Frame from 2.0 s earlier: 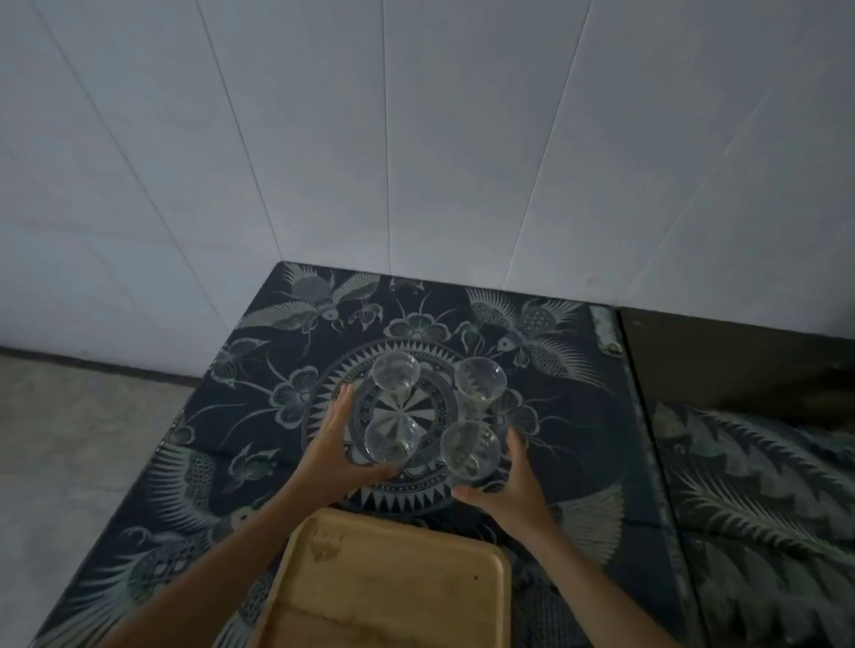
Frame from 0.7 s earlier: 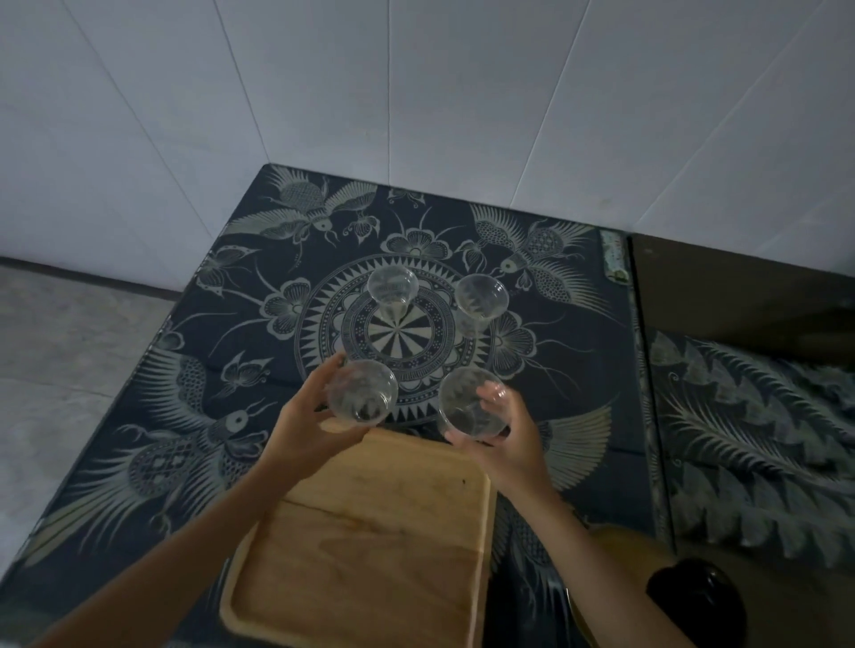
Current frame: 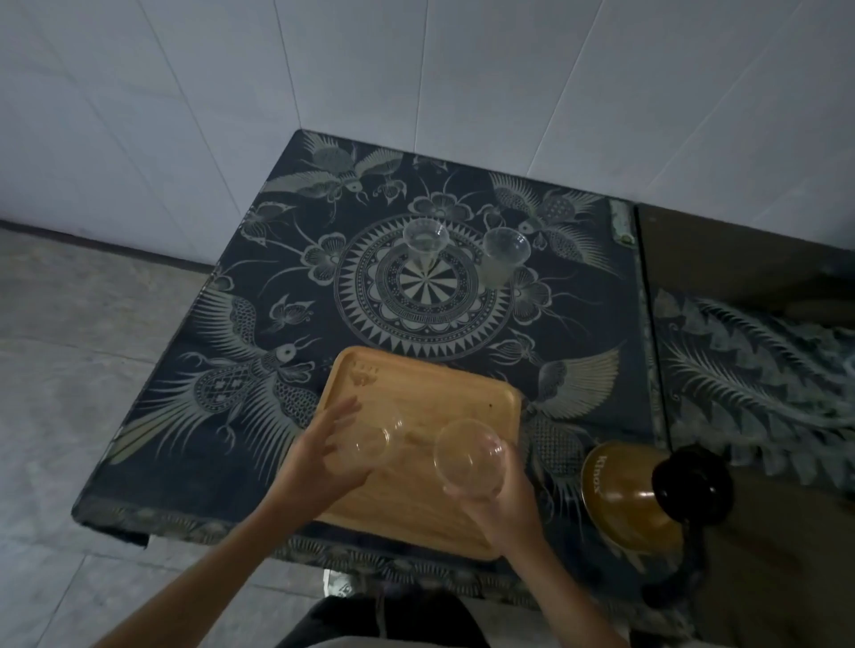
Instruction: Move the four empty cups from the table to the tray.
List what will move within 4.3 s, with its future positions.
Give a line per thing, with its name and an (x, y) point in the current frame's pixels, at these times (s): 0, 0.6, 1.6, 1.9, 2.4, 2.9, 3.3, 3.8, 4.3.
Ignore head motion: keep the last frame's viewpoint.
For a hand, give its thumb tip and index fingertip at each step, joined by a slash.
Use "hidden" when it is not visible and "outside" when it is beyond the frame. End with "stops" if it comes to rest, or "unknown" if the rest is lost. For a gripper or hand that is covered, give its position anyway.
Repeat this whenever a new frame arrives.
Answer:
clear plastic cup: (370, 438) (353, 479) stops
clear plastic cup: (470, 457) (455, 505) stops
clear plastic cup: (425, 240) (425, 240) (425, 240) (425, 240) (425, 240) (428, 240) (429, 244) (415, 259) (388, 337)
clear plastic cup: (504, 251) (504, 251) (504, 251) (504, 251) (504, 251) (504, 250) (511, 253) (516, 268) (494, 349)
left hand: (378, 474)/(358, 400) (362, 524)/(348, 443) (375, 466)/(350, 366) (414, 342)/(374, 268) (438, 260)/(392, 221) (447, 254)/(416, 224) (444, 259)/(419, 227) (431, 280)/(404, 238) (397, 370)/(383, 317)
right hand: (442, 489)/(478, 437) (426, 536)/(464, 482) (429, 517)/(504, 426) (482, 371)/(538, 326) (495, 277)/(537, 258) (488, 269)/(517, 248) (497, 271)/(521, 253) (499, 290)/(526, 265) (476, 380)/(505, 340)

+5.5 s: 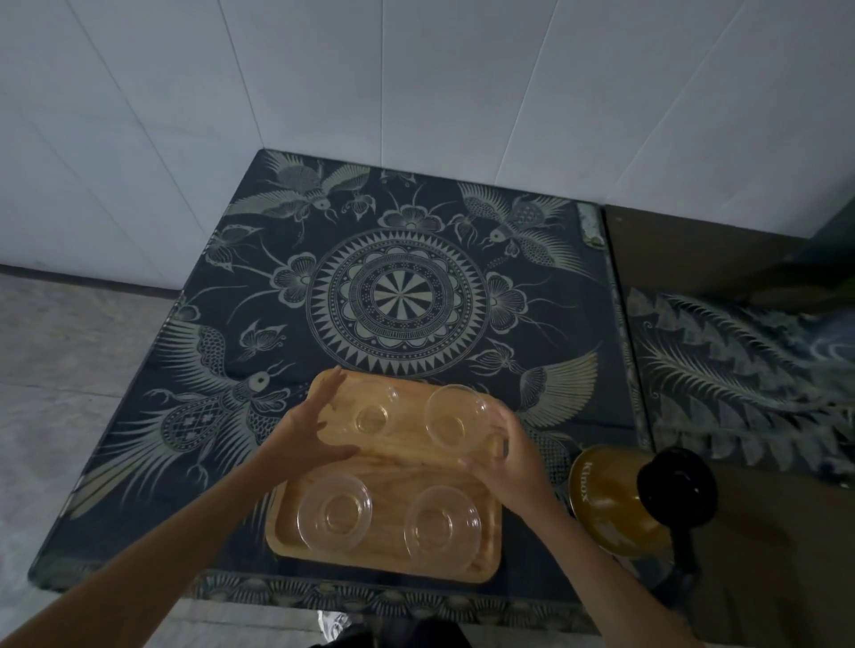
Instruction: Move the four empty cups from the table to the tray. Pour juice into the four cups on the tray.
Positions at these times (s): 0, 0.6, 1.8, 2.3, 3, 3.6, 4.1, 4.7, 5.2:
glass juice pitcher with black lid and handle: (633, 498) (633, 498) (620, 500) (619, 500) (617, 483) (603, 502) (583, 536) (576, 549) (577, 558)
left hand: (356, 456)/(345, 366) (401, 463)/(381, 348) (636, 540)/(598, 451) (648, 545)/(603, 464) (660, 512)/(598, 454) (632, 529)/(572, 486) (576, 572)/(528, 533) (557, 599)/(528, 557) (549, 607)/(529, 566)
right hand: (456, 460)/(490, 400) (559, 489)/(588, 438) (698, 546)/(689, 508) (704, 536)/(696, 504) (683, 484)/(666, 454) (666, 492)/(636, 473) (626, 527)/(577, 523) (589, 540)/(532, 547) (579, 548)/(509, 552)

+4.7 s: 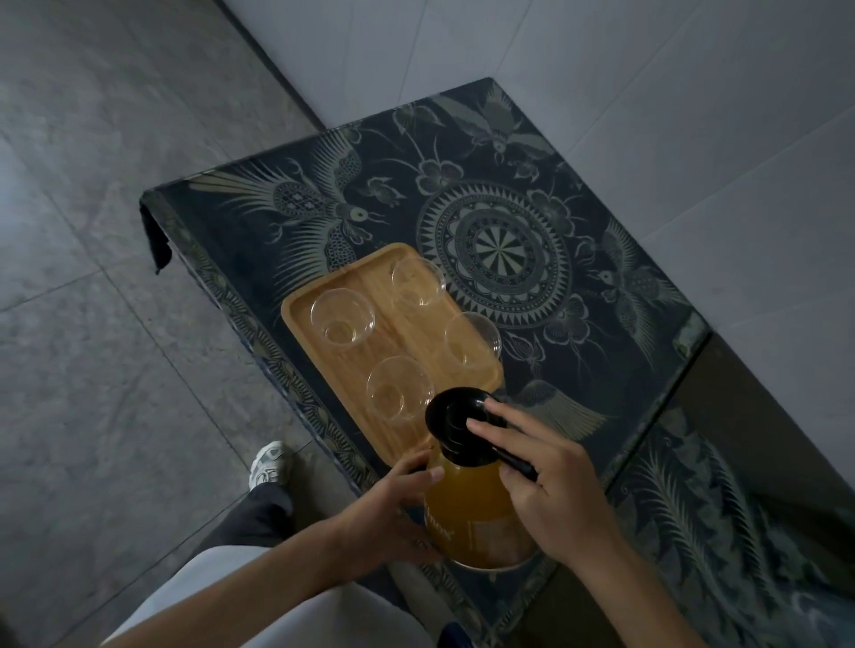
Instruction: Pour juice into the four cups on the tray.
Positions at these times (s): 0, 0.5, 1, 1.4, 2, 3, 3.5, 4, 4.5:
glass juice pitcher with black lid and handle: (478, 490) (470, 492) (462, 490) (463, 490) (460, 488) (461, 492) (462, 492) (461, 494) (458, 486)
left hand: (448, 478)/(444, 458) (439, 475)/(439, 464) (427, 467)/(438, 470) (425, 473)/(437, 486) (422, 470)/(432, 482) (421, 471)/(428, 482) (420, 473)/(424, 485) (420, 471)/(421, 490) (416, 460)/(418, 479)
right hand: (506, 461)/(468, 418) (495, 458)/(449, 410) (486, 450)/(432, 403) (481, 449)/(423, 398) (476, 442)/(419, 393) (480, 441)/(425, 389) stops

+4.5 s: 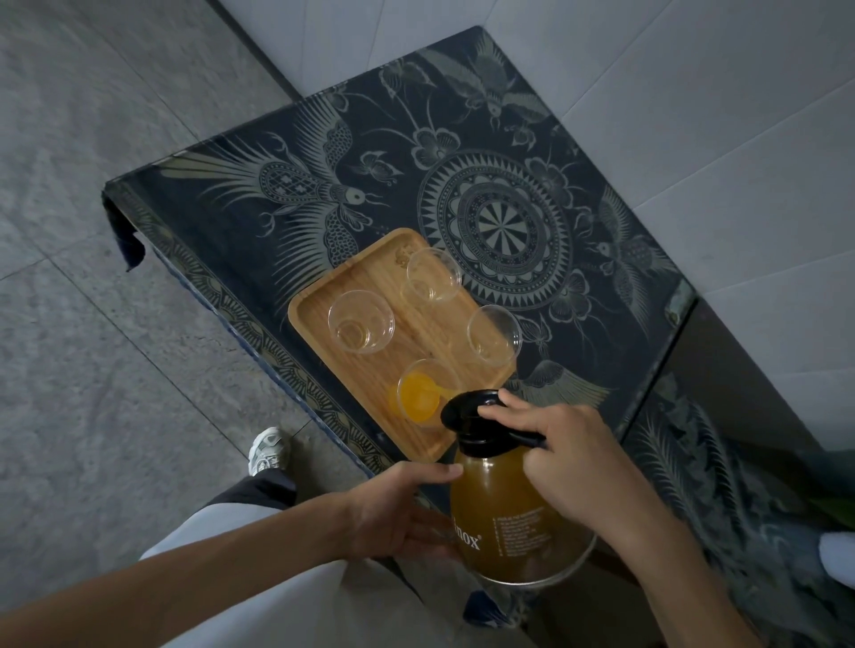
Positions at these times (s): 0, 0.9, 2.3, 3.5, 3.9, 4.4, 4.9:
glass juice pitcher with black lid and handle: (513, 501) (573, 459) (594, 396) (592, 391) (596, 393) (601, 395) (605, 394)
left hand: (468, 477)/(454, 482) (528, 422)/(514, 416) (549, 386)/(537, 399) (541, 384)/(546, 404) (542, 384)/(548, 405) (547, 383)/(559, 404) (550, 382)/(556, 402)
right hand: (542, 460)/(471, 404) (619, 424)/(576, 358) (614, 355)/(548, 320) (600, 342)/(540, 314) (610, 334)/(539, 311) (606, 338)/(543, 311) (620, 337)/(549, 310)

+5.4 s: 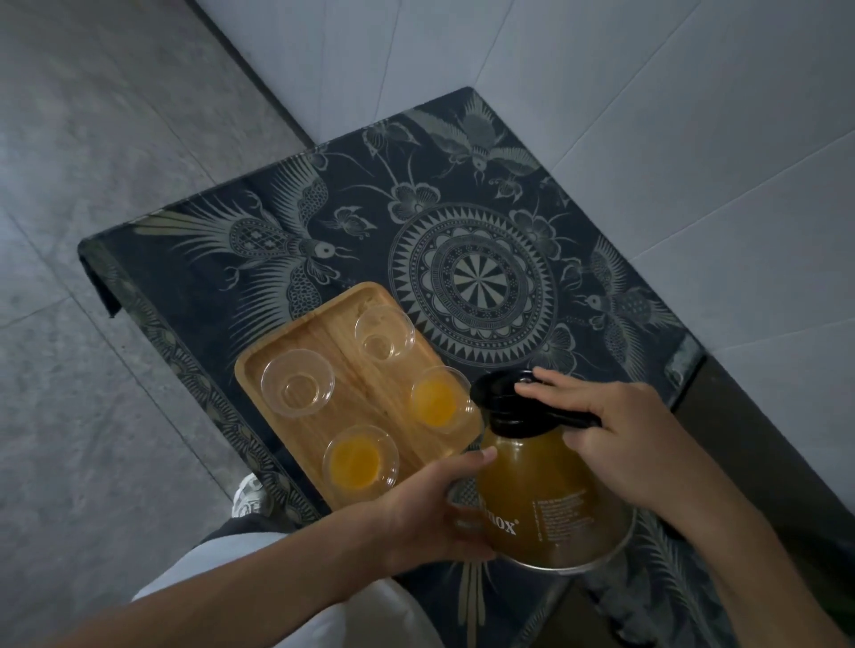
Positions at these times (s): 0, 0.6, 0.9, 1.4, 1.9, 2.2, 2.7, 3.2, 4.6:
glass juice pitcher with black lid and handle: (548, 484) (553, 443) (526, 418) (487, 390) (479, 379) (480, 375) (473, 373) (469, 370) (457, 368)
left hand: (499, 457)/(492, 459) (504, 413)/(488, 423) (482, 401)/(479, 413) (447, 366)/(453, 395) (436, 366)/(448, 390) (437, 367)/(455, 390) (429, 361)/(453, 390) (426, 364)/(450, 391) (415, 362)/(448, 399)
right hand: (577, 438)/(510, 387) (592, 398)/(536, 349) (556, 371)/(481, 321) (509, 343)/(431, 298) (496, 326)/(415, 282) (487, 318)/(411, 285) (474, 315)/(401, 285) (468, 312)/(397, 283) (447, 297)/(381, 274)

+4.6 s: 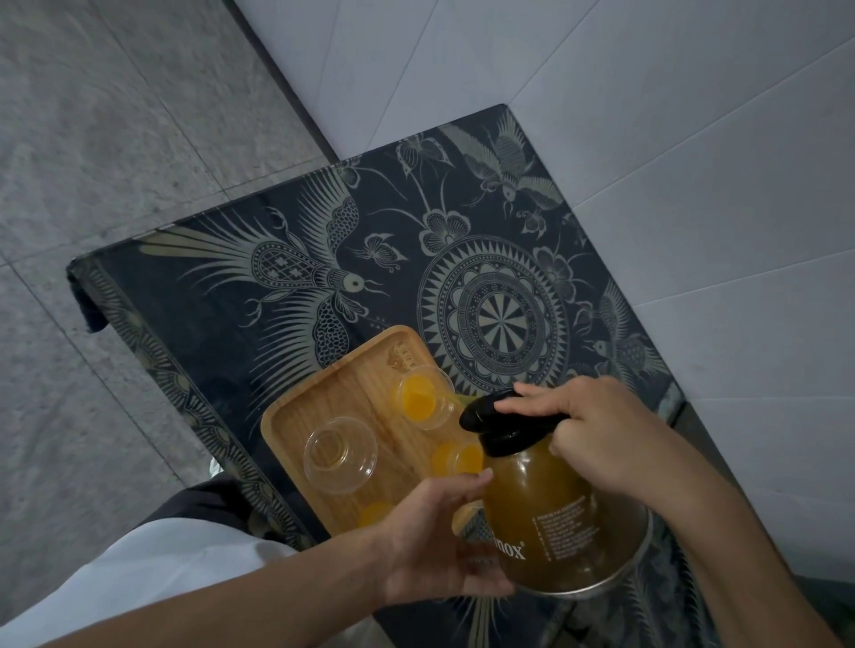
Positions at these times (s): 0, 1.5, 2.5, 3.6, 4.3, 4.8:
glass juice pitcher with black lid and handle: (557, 505) outside (491, 608) (454, 618) stops
left hand: (507, 485)/(515, 502) (532, 598)/(502, 570) (427, 581)/(433, 559) (390, 589)/(413, 587) (393, 592)/(424, 591) (392, 592)/(421, 588)
right hand: (560, 436)/(481, 390) (646, 619)/(608, 588) (506, 553)/(426, 503) (460, 539)/(372, 494) stops

